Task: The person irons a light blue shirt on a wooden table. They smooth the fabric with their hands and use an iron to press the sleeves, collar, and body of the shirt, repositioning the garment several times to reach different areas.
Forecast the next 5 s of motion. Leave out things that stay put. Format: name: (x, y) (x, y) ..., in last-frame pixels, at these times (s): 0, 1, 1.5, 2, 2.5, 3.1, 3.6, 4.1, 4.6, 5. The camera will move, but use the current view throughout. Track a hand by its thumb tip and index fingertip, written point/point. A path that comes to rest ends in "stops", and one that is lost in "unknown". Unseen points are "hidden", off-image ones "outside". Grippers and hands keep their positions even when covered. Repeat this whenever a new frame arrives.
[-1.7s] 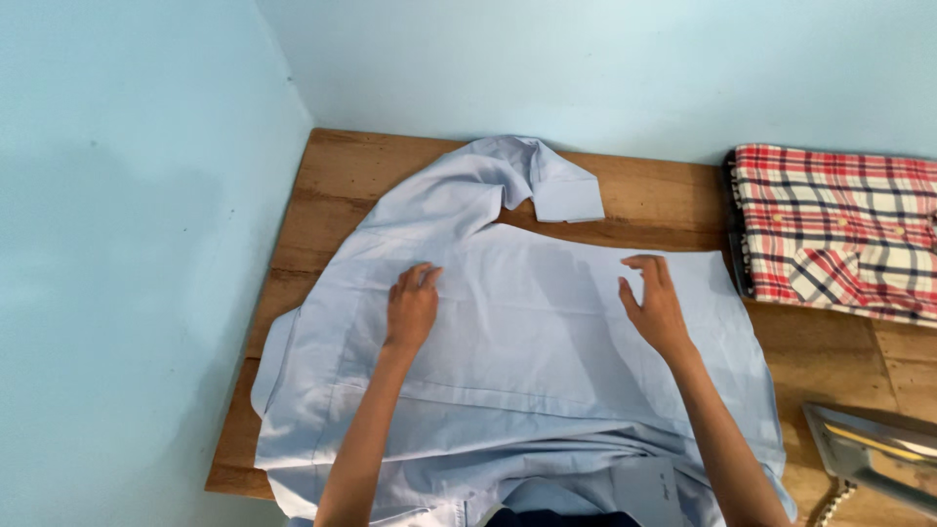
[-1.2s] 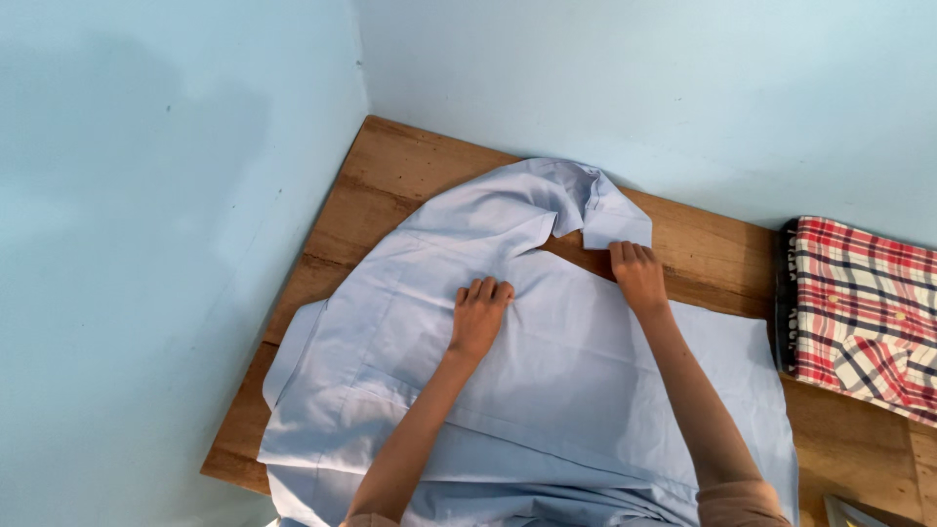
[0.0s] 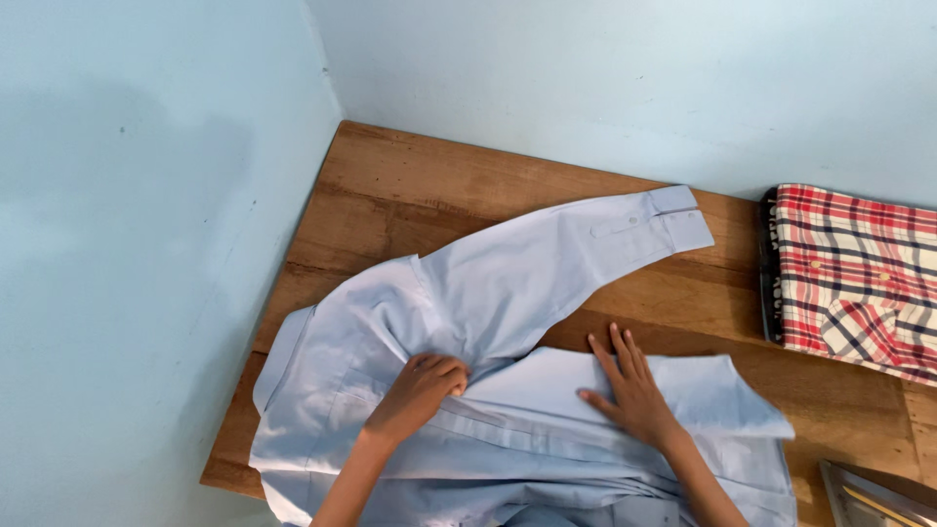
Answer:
grey clothes iron: (878, 501) (878, 501) (878, 501) outside (929, 432) (508, 319) (493, 319) (519, 312) (548, 300) (635, 286)
left hand: (452, 388)/(454, 393) (566, 385)/(581, 358) (601, 402)/(614, 378) (772, 487)/(811, 463) (619, 364)/(634, 338) (429, 283)/(427, 263) (425, 283)/(425, 265) (423, 282)/(424, 265) (422, 280)/(423, 264) (441, 276)/(444, 257)
right hand: (585, 390)/(593, 337) (635, 304)/(656, 271) (691, 380)/(707, 353) outside outside (497, 295)/(523, 279) (480, 306)/(506, 289) (508, 292)/(537, 279) (544, 277)/(575, 270) (627, 270)/(659, 264)

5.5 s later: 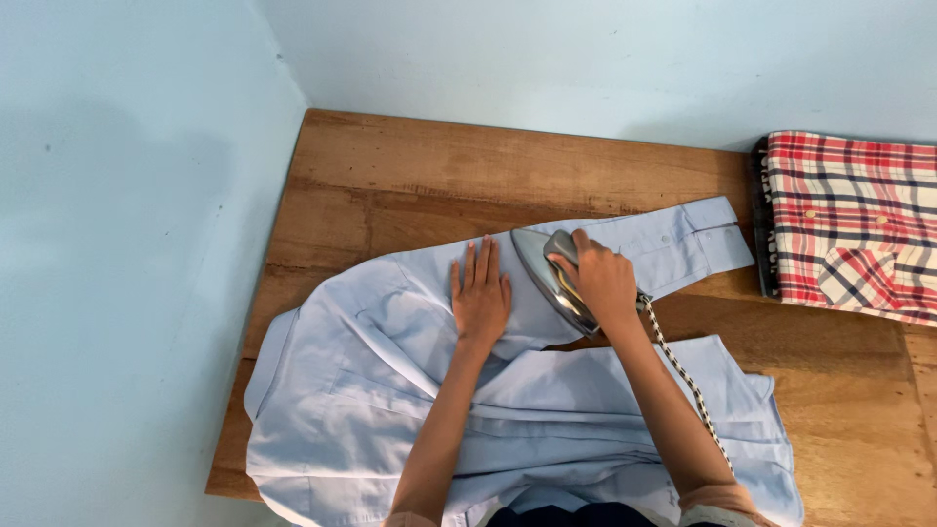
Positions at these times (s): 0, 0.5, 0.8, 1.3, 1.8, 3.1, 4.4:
grey clothes iron: (559, 278) (577, 279) (596, 279) (623, 293) (659, 275) (685, 273) (691, 269)
left hand: (505, 278)/(492, 243) (505, 278)/(492, 242) (505, 277)/(492, 241) (505, 277)/(491, 241) (504, 275)/(491, 239) (503, 275)/(489, 239) (651, 265)/(648, 226)
right hand: (548, 256)/(580, 246) (567, 257)/(599, 252) (587, 257)/(619, 255) (617, 269)/(651, 270) (657, 245)/(693, 244) (691, 239)/(727, 245) (720, 229)/(750, 243)

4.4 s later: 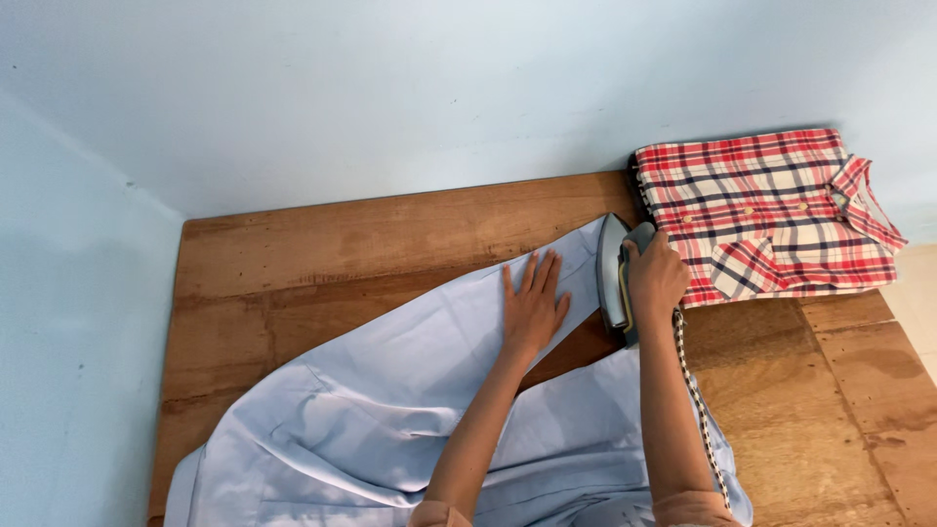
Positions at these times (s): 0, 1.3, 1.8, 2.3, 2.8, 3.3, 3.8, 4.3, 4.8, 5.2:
light blue shirt: (447, 446) (447, 446) (430, 467) (444, 436) (441, 370) (437, 374) (440, 372) (439, 332) (441, 346) (442, 361)
grey clothes iron: (622, 275) (854, 417) (803, 394) stops
left hand: (569, 294)/(557, 256) (641, 363)/(651, 333) (422, 313)/(396, 277) (345, 268)/(329, 266) (313, 226)/(282, 203) (253, 385)/(222, 376) (286, 370)/(265, 372) (264, 365)/(237, 347) (217, 459)/(208, 445) (235, 505)/(168, 486)
right hand: (625, 245)/(655, 253) (879, 452)/(901, 449) (707, 388)/(716, 376) (622, 301)/(620, 298) (555, 245)/(569, 210) (510, 343)/(512, 304) (517, 324)/(518, 287) (501, 315)/(506, 275) (462, 405)/(449, 362) (471, 497)/(470, 481)

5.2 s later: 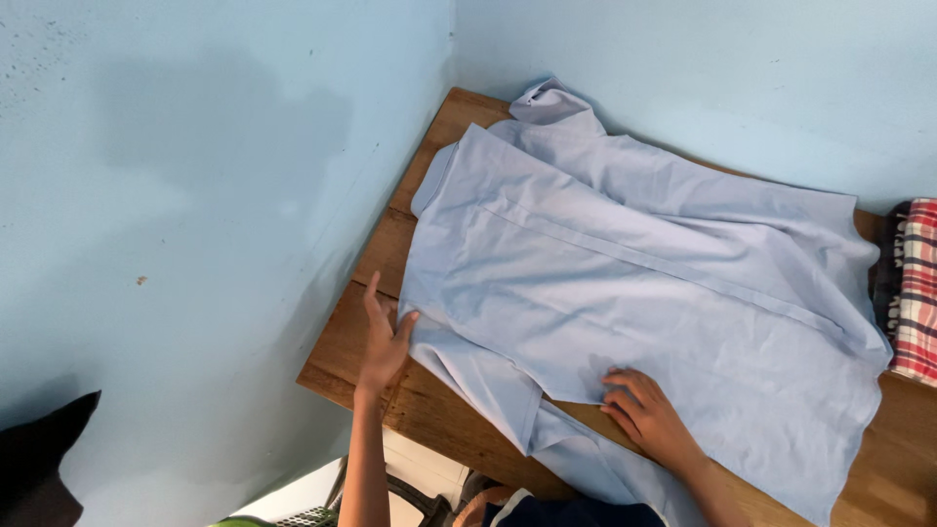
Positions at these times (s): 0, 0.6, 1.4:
left hand: (418, 312)/(376, 273) (475, 316)/(461, 285) (604, 347)/(604, 308)
right hand: (601, 415)/(607, 402) (593, 368)/(599, 341) (797, 420)/(841, 408)

